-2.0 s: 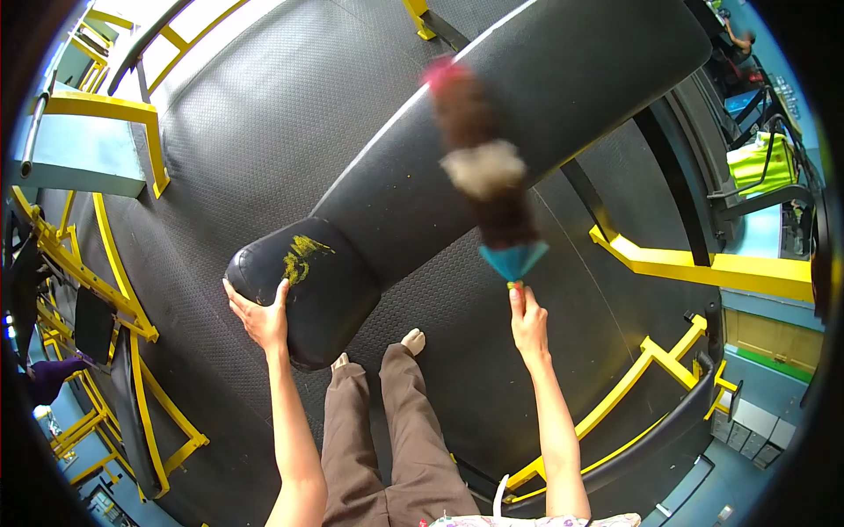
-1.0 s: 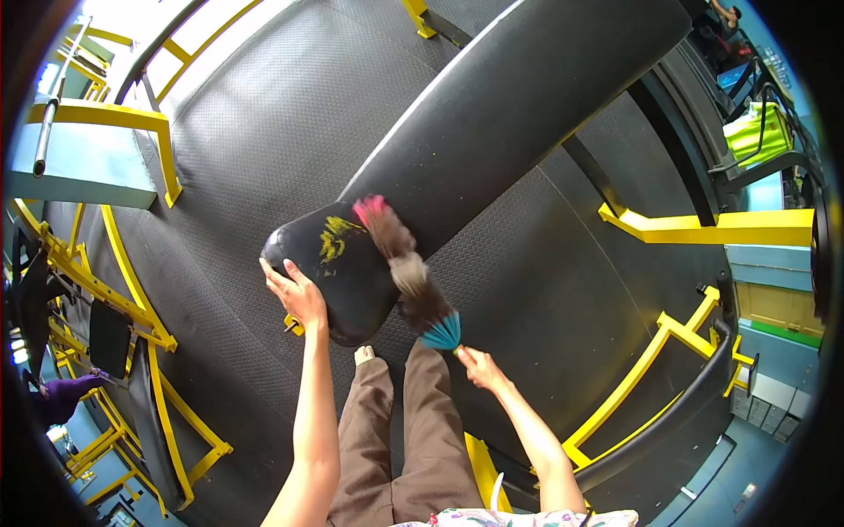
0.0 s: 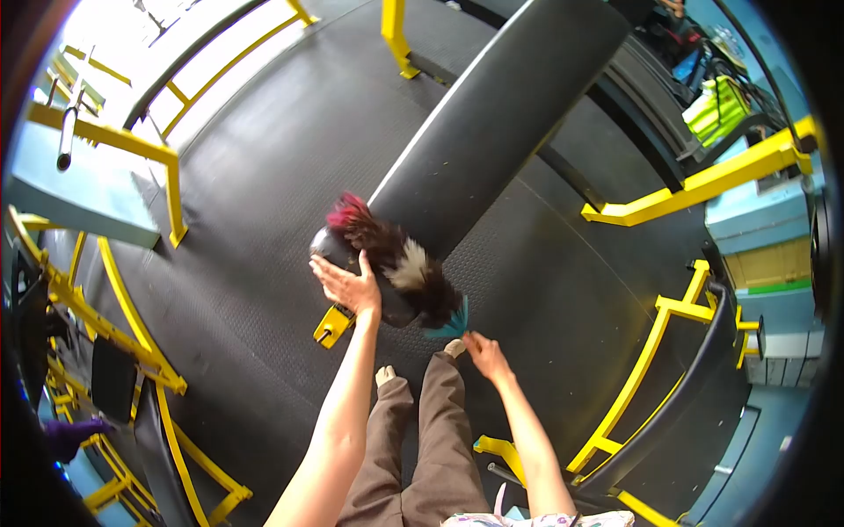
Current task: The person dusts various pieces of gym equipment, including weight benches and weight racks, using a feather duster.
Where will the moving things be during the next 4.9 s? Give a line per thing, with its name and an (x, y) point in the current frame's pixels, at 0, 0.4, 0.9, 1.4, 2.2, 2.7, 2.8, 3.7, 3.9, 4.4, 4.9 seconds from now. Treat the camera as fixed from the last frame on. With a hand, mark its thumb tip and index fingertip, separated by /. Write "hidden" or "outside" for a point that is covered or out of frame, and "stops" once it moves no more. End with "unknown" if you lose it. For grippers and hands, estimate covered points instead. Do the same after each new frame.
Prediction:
feather duster with blue collar: (410, 271) (528, 266) (587, 174) (635, 156) (643, 143) (602, 207) (620, 182) (634, 148) (652, 125) (554, 240) (590, 142)
left hand: (362, 250)/(313, 256) (373, 253)/(323, 253) (383, 246)/(339, 243) (369, 247)/(331, 244) (365, 246)/(330, 242) (368, 247)/(331, 244) (372, 246)/(334, 243) (381, 242)/(341, 243) (368, 247)/(331, 244) (373, 245)/(333, 244) (382, 241)/(342, 238)
right hand: (465, 337)/(471, 341) (514, 329)/(498, 342) (589, 234)/(567, 247) (645, 193)/(636, 211) (648, 178)/(648, 190) (615, 226)/(617, 234) (631, 202)/(632, 212) (644, 174)/(644, 186) (650, 166)/(649, 176) (568, 263)/(575, 268) (600, 200)/(596, 209)

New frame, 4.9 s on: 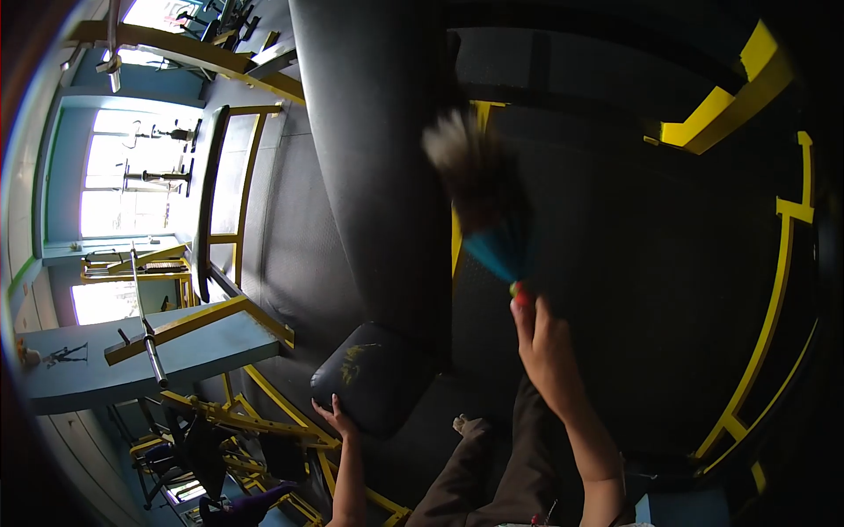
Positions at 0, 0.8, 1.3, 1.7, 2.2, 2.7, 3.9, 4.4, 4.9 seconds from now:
feather duster with blue collar: (475, 178) (374, 278) (274, 260) (293, 346) (259, 319) (201, 188) (211, 189) (212, 101) (226, 111)
left hand: (333, 395)/(312, 396) (319, 400)/(298, 403) (314, 402)/(295, 404) (315, 400)/(295, 401) (308, 402)/(292, 383) (298, 400)/(298, 382) (335, 259)/(342, 238) stops
right hand: (516, 305)/(528, 307) (454, 426)/(522, 440) (323, 363)/(353, 365) (302, 379)/(313, 377) (257, 352)/(255, 355) (197, 246)/(189, 228) (188, 178)/(189, 177) (195, 96)/(198, 87) (215, 95)/(214, 98)

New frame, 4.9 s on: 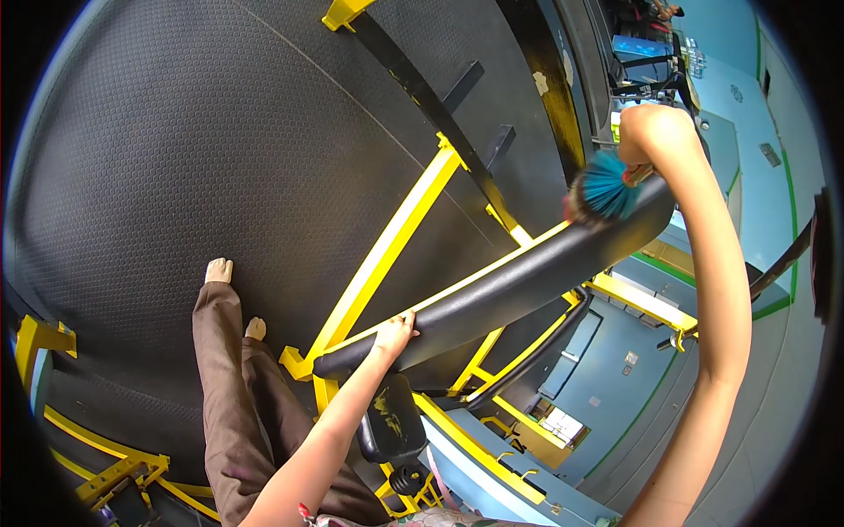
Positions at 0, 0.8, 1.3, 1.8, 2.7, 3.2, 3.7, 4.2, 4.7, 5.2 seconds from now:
feather duster with blue collar: (600, 188) (617, 239) (457, 345) (410, 378) (444, 459) (426, 473) (371, 496) (402, 474) (395, 450) (380, 417)
left hand: (419, 335)/(409, 310) (420, 335)/(403, 316) (355, 334)/(353, 325) (377, 308)/(370, 290) (383, 440)/(368, 419) (382, 461)/(388, 451) (385, 473)/(398, 462) (394, 482)/(398, 463) (388, 476)/(392, 460) (378, 468)/(384, 460)
right hand: (638, 158)/(639, 174) (645, 321)/(646, 312) (507, 409)/(511, 393) (454, 431)/(456, 420) (455, 494)/(459, 487) (421, 518)/(426, 512) outside (427, 494)/(432, 492) (419, 474)/(423, 473) (400, 448)/(406, 445)

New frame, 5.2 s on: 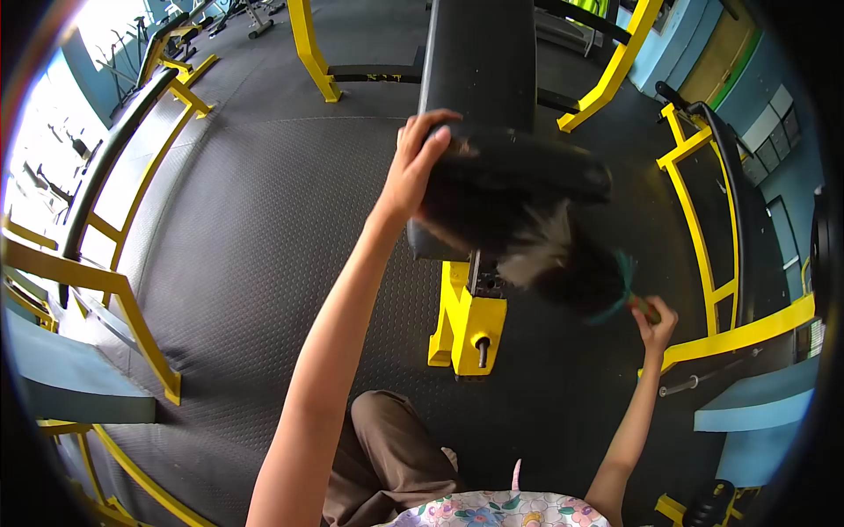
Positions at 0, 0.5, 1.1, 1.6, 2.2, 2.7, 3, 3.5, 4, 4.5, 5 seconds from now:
feather duster with blue collar: (541, 250) (541, 247) (539, 242) (556, 272) (506, 293) (440, 275) (462, 285) (456, 239) (465, 279) (517, 296) (518, 293)
right hand: (635, 307)/(646, 305) (631, 304)/(643, 299) (618, 297)/(629, 300) (603, 343)/(605, 349) (532, 364)/(532, 368) (519, 310)/(536, 313) (546, 325)/(561, 325) (535, 287)/(551, 289) (543, 309)/(559, 314) (590, 332)/(604, 336) (519, 381)/(503, 391)

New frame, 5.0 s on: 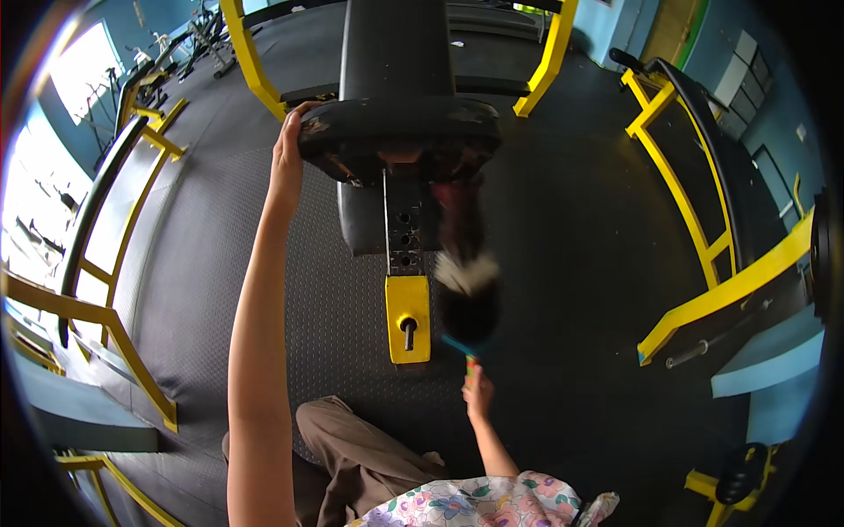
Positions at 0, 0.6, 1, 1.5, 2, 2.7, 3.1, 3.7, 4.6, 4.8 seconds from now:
feather duster with blue collar: (466, 274) (460, 219) (451, 334) (449, 343) (446, 358) (440, 294) (420, 310) (289, 233) (494, 300) (279, 357)
left hand: (291, 113)/(320, 107) (289, 114)/(317, 106) (288, 114)/(319, 106) (289, 115)/(318, 106) (292, 118)/(311, 105) (401, 350)/(386, 321) (400, 349)/(392, 333) stops
right hand: (481, 368)/(468, 381) (472, 307)/(461, 328) (485, 398)/(479, 413) (465, 419)/(458, 436) (463, 436)/(452, 449) (552, 350)/(573, 353) (559, 324)/(600, 317) (354, 199)/(419, 131) unknown

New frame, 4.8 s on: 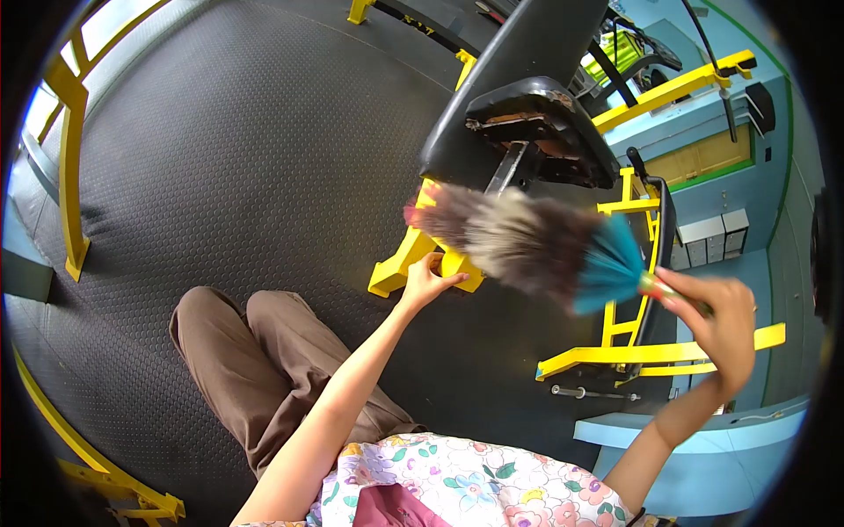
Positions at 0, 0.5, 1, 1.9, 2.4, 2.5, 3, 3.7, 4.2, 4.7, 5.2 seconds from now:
feather duster with blue collar: (534, 242) (426, 177) (450, 186) (422, 162) (455, 244) (456, 224) (429, 252) (547, 306) (438, 301) (426, 289) (448, 311)
left hand: (465, 276)/(443, 256) (464, 275)/(441, 256) (464, 276)/(441, 256) (465, 278)/(442, 257) (465, 279)/(448, 251) (465, 276)/(438, 244) (463, 277)/(427, 242) (470, 276)/(455, 237) (472, 277)/(464, 243) (463, 270)/(453, 247) (461, 267)/(453, 258)
right hand: (670, 301)/(667, 272) (471, 149)/(473, 148) (467, 150)/(458, 137) (457, 135)/(468, 105) (525, 217)/(537, 204) (526, 211)/(539, 199) (432, 222)/(433, 213) (545, 400)/(531, 393) (426, 381)/(409, 379) (412, 367)/(396, 365) (470, 372)/(469, 373)

